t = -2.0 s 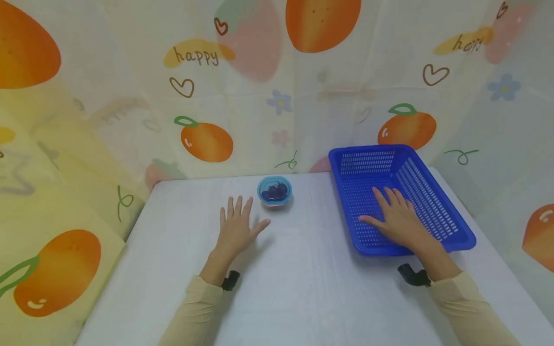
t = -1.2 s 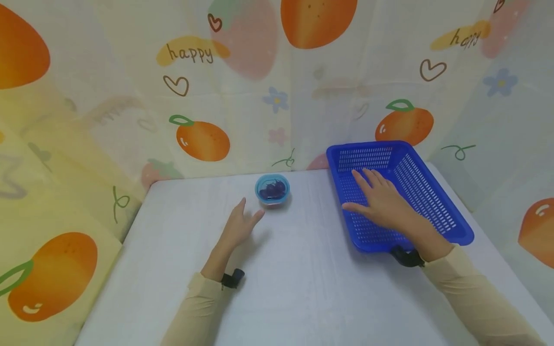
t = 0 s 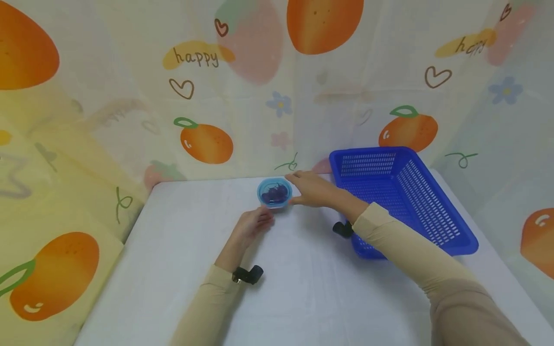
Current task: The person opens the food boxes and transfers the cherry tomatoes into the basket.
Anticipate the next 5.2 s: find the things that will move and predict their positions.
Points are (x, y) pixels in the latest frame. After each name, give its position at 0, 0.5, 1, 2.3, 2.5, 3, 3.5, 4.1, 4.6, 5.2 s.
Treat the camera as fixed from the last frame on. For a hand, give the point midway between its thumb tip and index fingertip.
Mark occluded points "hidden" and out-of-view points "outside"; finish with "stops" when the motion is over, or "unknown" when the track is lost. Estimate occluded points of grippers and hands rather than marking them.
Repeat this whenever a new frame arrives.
blue plastic lid: (274, 191) (274, 191) (274, 191) (273, 185) (273, 186) (274, 188) (274, 187) (273, 190) (274, 187) (278, 180)
right hand: (281, 189) (272, 200) (275, 205) (280, 194) (279, 196) (277, 200) (277, 199) (278, 199) (275, 192) (279, 179)

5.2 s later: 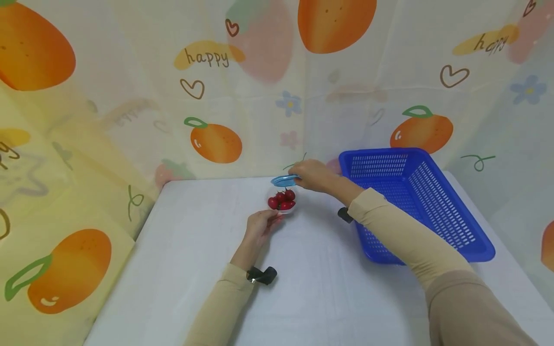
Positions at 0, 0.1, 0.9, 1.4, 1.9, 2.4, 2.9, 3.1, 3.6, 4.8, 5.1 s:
blue plastic lid: (287, 181) (288, 179) (302, 174) (308, 185) (311, 184) (309, 189) (314, 196) stops
right hand: (288, 179) (289, 177) (300, 170) (304, 179) (308, 174) (307, 176) (312, 185) (312, 186) (311, 183) (287, 183) (280, 189)

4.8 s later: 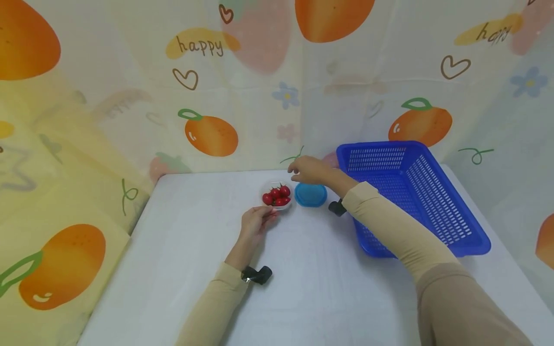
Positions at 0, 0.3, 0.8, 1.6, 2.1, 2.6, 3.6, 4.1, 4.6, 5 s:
red cherry tomato: (285, 191) (285, 191) (285, 191) hidden hidden (285, 183) (317, 156) (346, 153) (354, 162) (351, 169)
right hand: (284, 177) (277, 184) (274, 190) (277, 194) (278, 192) (280, 188) (309, 160) (340, 155) (347, 167) (344, 175)

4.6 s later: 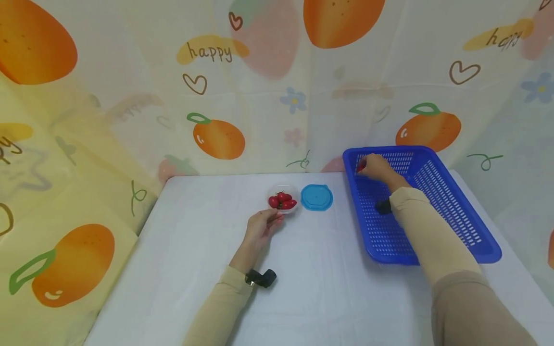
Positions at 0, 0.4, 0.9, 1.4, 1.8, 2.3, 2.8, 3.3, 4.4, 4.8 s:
red cherry tomato: (361, 166) (358, 173) (358, 175) (358, 180) stops
red cherry tomato: (281, 196) (281, 196) (281, 196) (281, 196) (281, 196) (281, 196) (281, 196) (281, 195) (282, 188) (291, 174)
right hand: (353, 171) (350, 179) (350, 177) (347, 157) (321, 156) (288, 173) (276, 189) (275, 194) (276, 191) (284, 177)

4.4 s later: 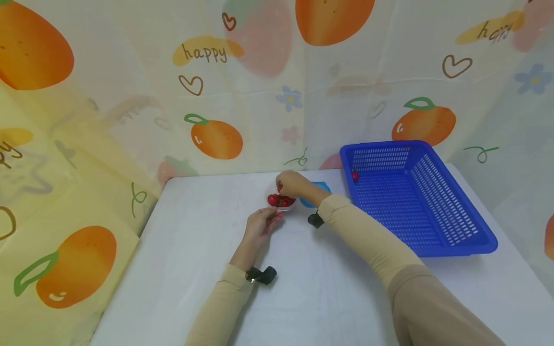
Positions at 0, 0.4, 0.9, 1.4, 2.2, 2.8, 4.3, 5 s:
red cherry tomato: (280, 186) (288, 172) (314, 151) (349, 145) (364, 157) (364, 168) (364, 174) (364, 174)
right hand: (274, 189) (281, 175) (307, 154) (340, 147) (357, 159) (357, 173) (337, 146) (291, 163)

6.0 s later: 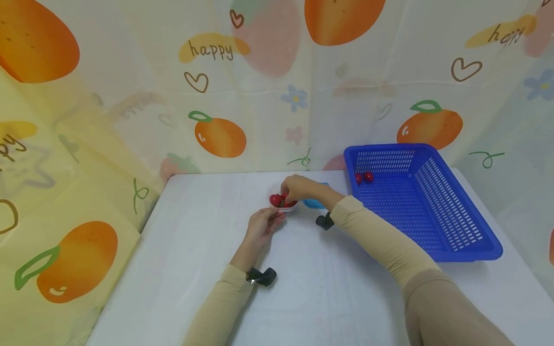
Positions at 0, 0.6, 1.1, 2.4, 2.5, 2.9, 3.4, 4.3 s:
red cherry tomato: (289, 204) (288, 203) (288, 202) (301, 168) (303, 167) (315, 162) (336, 156) (372, 159)
right hand: (279, 200) (279, 205) (277, 201) (291, 174) (293, 173) (305, 167) (325, 160) (363, 161)

